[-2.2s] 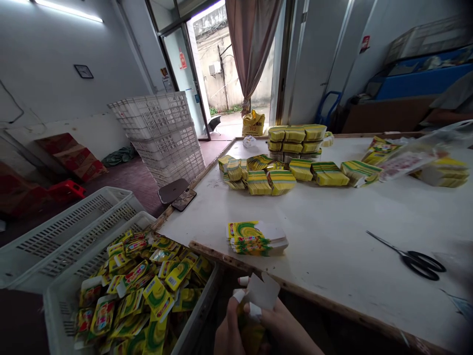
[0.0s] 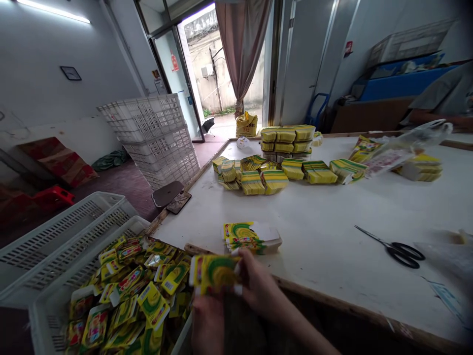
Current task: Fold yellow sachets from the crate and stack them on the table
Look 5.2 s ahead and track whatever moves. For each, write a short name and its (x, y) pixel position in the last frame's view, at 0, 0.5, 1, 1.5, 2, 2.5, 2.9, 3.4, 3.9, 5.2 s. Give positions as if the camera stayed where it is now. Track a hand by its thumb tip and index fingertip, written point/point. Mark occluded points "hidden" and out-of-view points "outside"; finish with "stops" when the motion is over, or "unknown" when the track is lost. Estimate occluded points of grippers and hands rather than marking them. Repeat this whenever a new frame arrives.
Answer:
yellow-green paper carton: (216, 273) (222, 291) (238, 309) (249, 309) (243, 318) (242, 314) (208, 288) hidden hidden hidden
yellow-green paper carton: (251, 233) (251, 233) (251, 233) (251, 233) (251, 233) (251, 233) (251, 233) (245, 230) (209, 298) (254, 304)
left hand: (192, 298)/(204, 274) (221, 297)/(218, 292) (250, 333)/(235, 288) (248, 316)/(236, 293) (246, 304)/(230, 288) (251, 332)/(240, 296) (207, 300)/(199, 280) (214, 289)/(218, 287) unknown
right hand: (234, 288)/(232, 259) (237, 304)/(235, 297) (243, 322)/(229, 318) (244, 299)/(230, 284) (241, 300)/(229, 279) unknown

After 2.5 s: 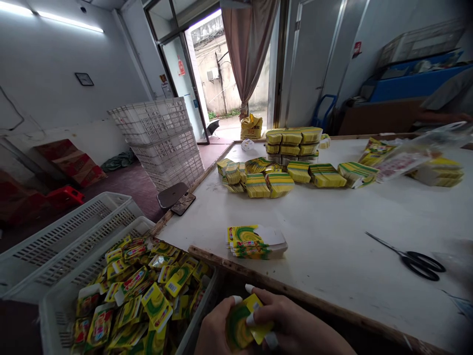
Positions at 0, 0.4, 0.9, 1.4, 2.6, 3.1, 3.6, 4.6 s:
yellow-green paper carton: (245, 321) (211, 292) hidden hidden hidden hidden hidden hidden
yellow-green paper carton: (256, 237) (256, 237) (249, 234) (212, 303) (258, 311) (245, 324) (241, 313) hidden
left hand: (255, 341)/(244, 302) (210, 304)/(202, 283) (217, 293)/(221, 292) unknown

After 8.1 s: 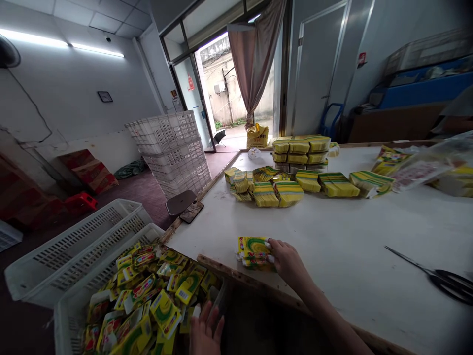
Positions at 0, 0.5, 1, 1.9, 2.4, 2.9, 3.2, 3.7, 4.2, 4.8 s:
yellow-green paper carton: (260, 247) (223, 311) (234, 306) (269, 323) (257, 334) (259, 335) (256, 326) (247, 316) hidden hidden
yellow-green paper carton: hidden (265, 247) (265, 247) (265, 247) (265, 247) (265, 247) (265, 247) (265, 247) (255, 248) (255, 249)
left hand: (192, 312)/(201, 304) (205, 316)/(226, 300) (227, 310)/(224, 305) (254, 328)/(252, 310) (254, 328)/(240, 303) outside/(246, 302) (271, 339)/(247, 297) (246, 326)/(225, 293) (205, 293)/(192, 281) (162, 285)/(151, 276)
right hand: (276, 254)/(265, 240) (244, 326)/(241, 284) (249, 323)/(246, 315) (254, 309)/(242, 301) (257, 308)/(240, 290) (281, 353)/(257, 342) (271, 337)/(253, 329) (270, 341)/(249, 296) (273, 253)/(263, 239) (276, 255)/(262, 241)

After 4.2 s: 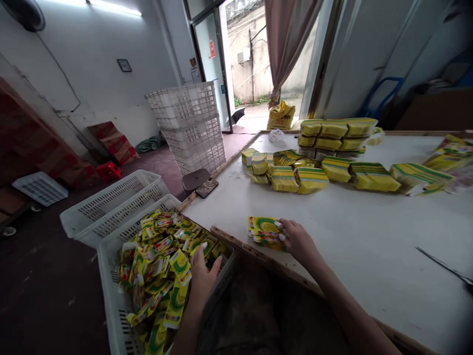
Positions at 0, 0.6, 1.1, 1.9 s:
left hand: (217, 257)/(206, 246) (179, 245)/(170, 237) (202, 313)/(201, 300) (202, 300)/(200, 306)

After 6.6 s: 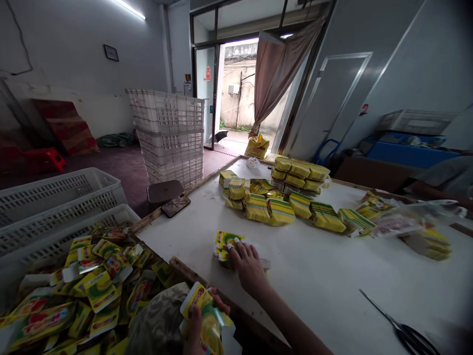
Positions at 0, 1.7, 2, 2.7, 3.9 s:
yellow-green paper carton: (209, 321) (232, 295) (238, 296) (260, 315) (246, 335)
left hand: (197, 297)/(207, 294) (222, 294)/(216, 286) (248, 331)/(227, 275) (254, 339)/(247, 295) outside/(248, 308)
right hand: (240, 264)/(229, 247) (252, 301)/(250, 304) (251, 310)/(244, 308) (254, 302)/(242, 281) outside/(238, 334)

